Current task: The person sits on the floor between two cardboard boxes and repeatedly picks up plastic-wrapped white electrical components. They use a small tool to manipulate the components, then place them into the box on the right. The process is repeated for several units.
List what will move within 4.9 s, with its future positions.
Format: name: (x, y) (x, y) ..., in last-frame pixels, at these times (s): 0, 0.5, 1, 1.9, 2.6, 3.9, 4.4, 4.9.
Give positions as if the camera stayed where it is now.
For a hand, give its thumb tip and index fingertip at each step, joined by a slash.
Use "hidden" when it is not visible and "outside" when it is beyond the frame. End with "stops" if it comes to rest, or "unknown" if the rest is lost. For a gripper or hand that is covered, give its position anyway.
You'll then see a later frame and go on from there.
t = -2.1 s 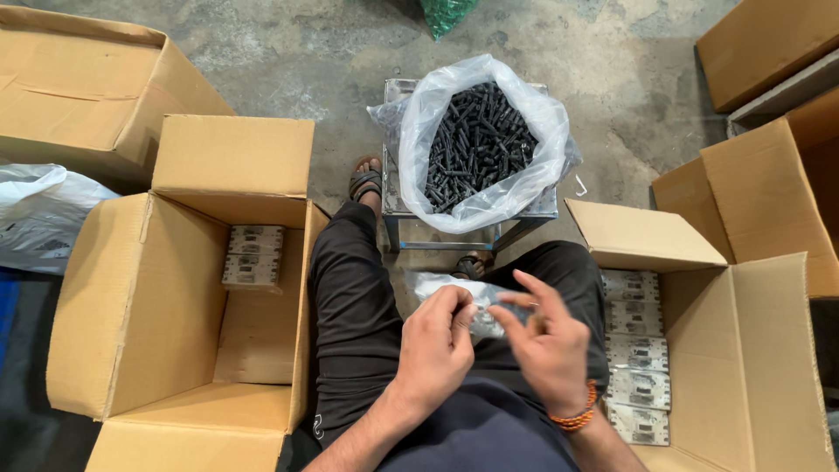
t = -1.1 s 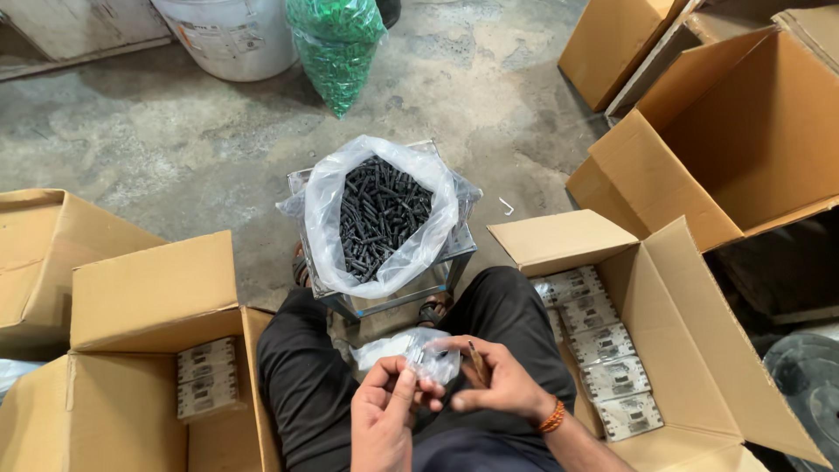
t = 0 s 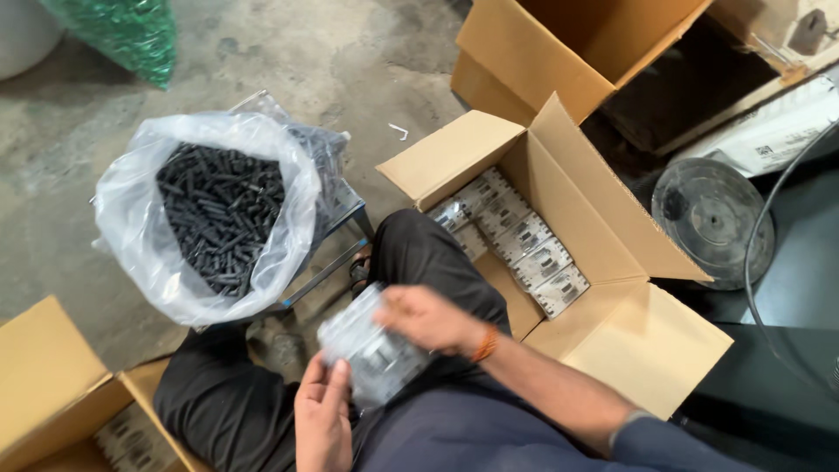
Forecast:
plastic-wrapped white electrical component: (374, 346) (504, 269) (483, 264) hidden hidden hidden hidden hidden
plastic-wrapped white electrical component: (142, 454) (142, 454) (142, 454) (142, 454) (142, 454) (326, 378) (311, 381) (324, 373)
small wooden-handled tool: hidden hidden hidden hidden hidden (362, 310) (372, 331) (351, 335)
left hand: (344, 365)/(342, 345) (333, 372)/(333, 362) (344, 380)/(334, 369) (124, 470)/outside (163, 437)/(180, 447) (268, 423)/(279, 398) (236, 423)/(252, 406) (219, 429)/(265, 392)
right hand: (377, 317)/(381, 325) (521, 250)/(518, 264) (487, 266)/(499, 260) (489, 230)/(493, 236) (423, 231)/(436, 234) (334, 335)/(345, 332) (347, 357)/(341, 360) (333, 380)/(325, 364)

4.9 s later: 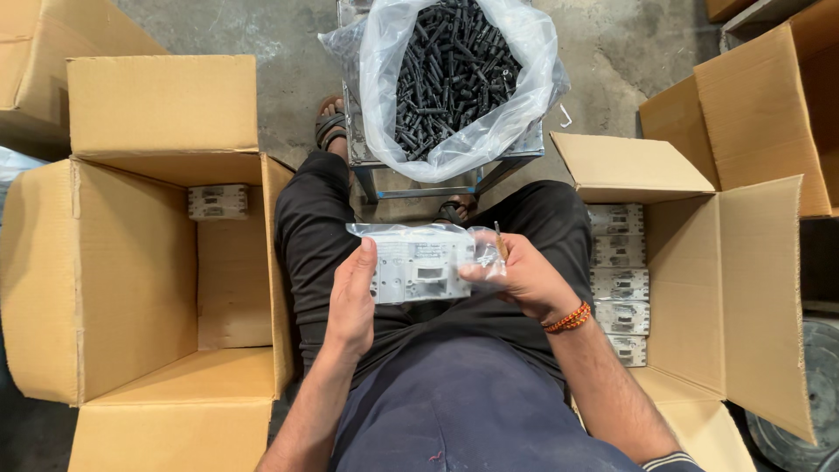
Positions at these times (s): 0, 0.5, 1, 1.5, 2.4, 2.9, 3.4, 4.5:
plastic-wrapped white electrical component: (419, 266) (425, 258) (421, 262) (372, 264) (367, 279) (376, 265) (378, 263) (355, 258)
small wooden-handled tool: (501, 245) (513, 240) (512, 245) (453, 255) (507, 107) (483, 259) (443, 306) (424, 285)
small black plastic pin: hidden hidden hidden hidden (460, 111) (418, 271) (401, 283) (396, 272)
left hand: (363, 245)/(401, 243) (329, 242)/(335, 243) (317, 236)/(281, 205) (361, 262)/(356, 245) (341, 262)/(350, 250) (354, 254)/(358, 238) (366, 251)/(365, 233) (367, 258)/(352, 245)
right hand: (465, 272)/(456, 255) (474, 263)/(468, 243) (481, 260)/(465, 246) (426, 267)/(416, 261) (473, 116)/(460, 98) (436, 272)/(431, 253) (445, 292)/(404, 282) (433, 297)/(422, 278)

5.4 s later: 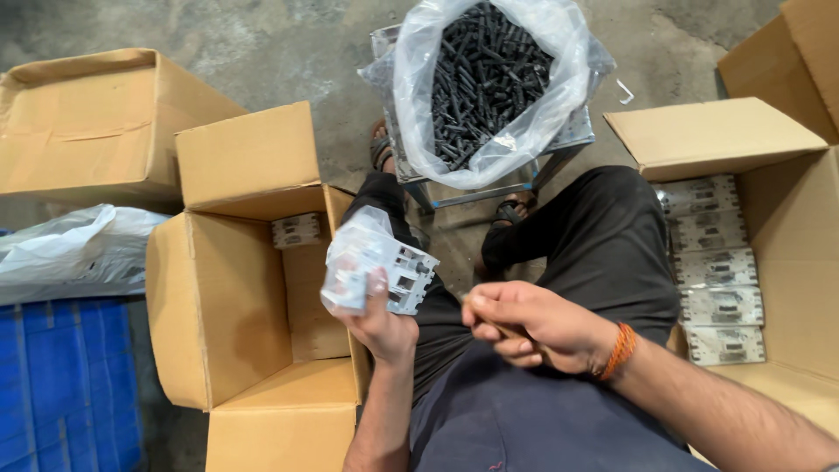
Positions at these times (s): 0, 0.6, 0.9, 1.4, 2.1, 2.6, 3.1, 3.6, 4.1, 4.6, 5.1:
plastic-wrapped white electrical component: (383, 271) (442, 256) (456, 264) (483, 276) (437, 278) (416, 289) (438, 281) (476, 287) (502, 267) (503, 262) (502, 276)
small wooden-handled tool: (492, 317) (522, 269) (528, 271) (529, 268) (503, 271) (474, 297) (503, 273) (540, 280) (578, 235) (585, 243) (552, 245)
left hand: (376, 272)/(350, 253) (381, 242)/(399, 237) (366, 246)/(356, 240) (360, 265)/(345, 247) (362, 286)/(360, 275) (368, 270)/(368, 268) (418, 271)/(414, 273) (462, 279)/(457, 274) (481, 288)/(478, 277) (481, 277)/(479, 274) (468, 288)/(465, 284)
right hand: (475, 298)/(473, 319) (487, 290)/(478, 262) (494, 288)/(488, 269) (502, 288)/(503, 274) (478, 289)/(473, 270) (456, 310)/(450, 285) (478, 285)/(475, 271) (514, 287)/(515, 259) (552, 235)/(546, 246) (549, 246)/(546, 249) (532, 258)/(528, 243)

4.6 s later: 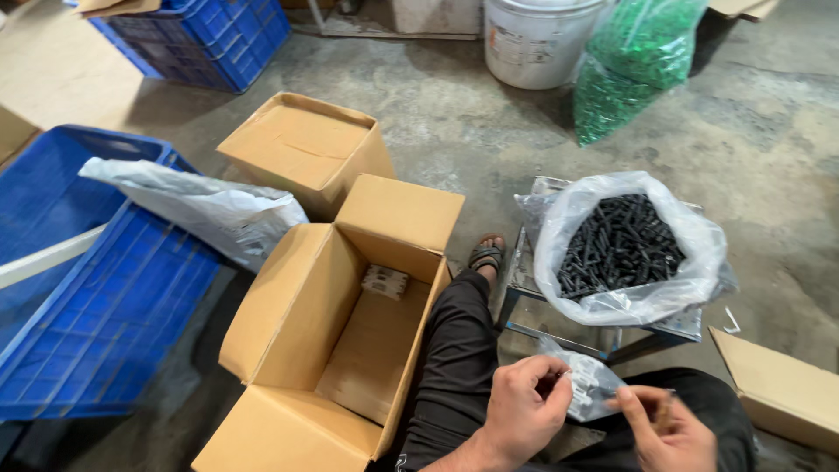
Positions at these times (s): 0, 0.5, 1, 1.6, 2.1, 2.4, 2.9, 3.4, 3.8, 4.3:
plastic-wrapped white electrical component: (581, 384) (577, 396) (584, 398) (516, 412) (494, 400) (650, 418) outside outside hidden hidden
small wooden-handled tool: (662, 410) (629, 395) (583, 379) (538, 364) (549, 383) hidden hidden hidden outside (695, 379)
left hand: (568, 380)/(565, 378) (552, 384)/(548, 381) (560, 381)/(563, 385) (525, 414)/(521, 369) (477, 384)/(475, 371) (554, 392)/(559, 382) (563, 402)/(562, 406) (566, 392)/(564, 384) (382, 299)/(382, 299) (374, 284)/(379, 283)
right hand: (624, 396)/(620, 398) (606, 398)/(606, 382) (572, 445)/(562, 356) (521, 371)/(517, 375) (531, 397)/(531, 384) (694, 410)/(682, 413) outside outside outside (663, 361)/(688, 379)

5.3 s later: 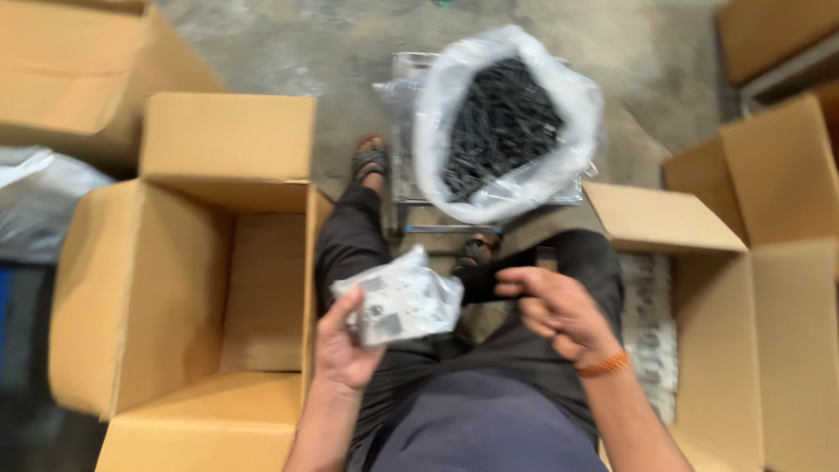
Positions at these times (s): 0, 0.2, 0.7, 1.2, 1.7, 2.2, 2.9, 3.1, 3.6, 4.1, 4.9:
plastic-wrapped white electrical component: (400, 303) (460, 331) (449, 319) (456, 322) (474, 307) (465, 294) (473, 286) (470, 293) (456, 303) (411, 313) (382, 322)
small wooden-handled tool: (541, 285) (524, 294) (567, 288) (534, 299) (550, 293) (538, 288) (556, 283) (546, 282) (539, 294) (484, 308) hidden
left hand: (355, 291)/(373, 278) (429, 313)/(436, 301) (405, 303)/(413, 298) (394, 296)/(420, 303) (380, 288)/(402, 296) (384, 288)/(393, 295) (340, 281)/(351, 283) (337, 274)/(323, 268) (382, 304)/(399, 262) (404, 301)/(395, 279) (371, 302)/(380, 286)
right hand: (537, 276)/(512, 279) (517, 316)/(494, 312) (547, 295)/(527, 301) (504, 334)/(489, 296) (519, 308)/(509, 294) (507, 297)/(498, 292) (529, 286)/(522, 293) (524, 292)/(514, 300) (516, 300)/(506, 308) (460, 323)/(446, 311) (502, 131)/(506, 127)

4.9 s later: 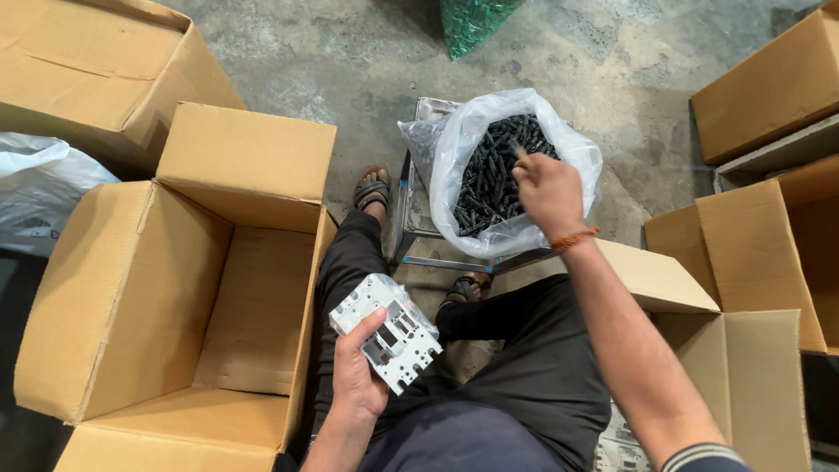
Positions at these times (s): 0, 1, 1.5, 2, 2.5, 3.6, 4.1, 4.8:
plastic-wrapped white electrical component: (387, 333) (409, 314) (386, 316) (393, 333) (436, 361) (464, 323) (466, 328) (497, 337)
small wooden-handled tool: hidden (450, 365) (479, 353) (456, 350) (466, 364) (530, 350) (524, 344) (526, 339)
small black plastic pin: (518, 151) (447, 340) (446, 333) hidden hidden hidden hidden hidden
left hand: (378, 312)/(386, 299) (430, 313)/(419, 292) (395, 308)/(381, 292) (416, 337)/(398, 312) (451, 364)/(442, 330) (439, 298)/(437, 280) (478, 329)/(478, 318) (471, 329)/(471, 324)
right hand: (516, 169)/(520, 166) (472, 369)/(456, 347) (468, 364)/(468, 342) (465, 368)/(461, 346) (467, 354)/(472, 376) (491, 358)/(491, 335) (502, 345)/(504, 321) (524, 349)/(525, 308)

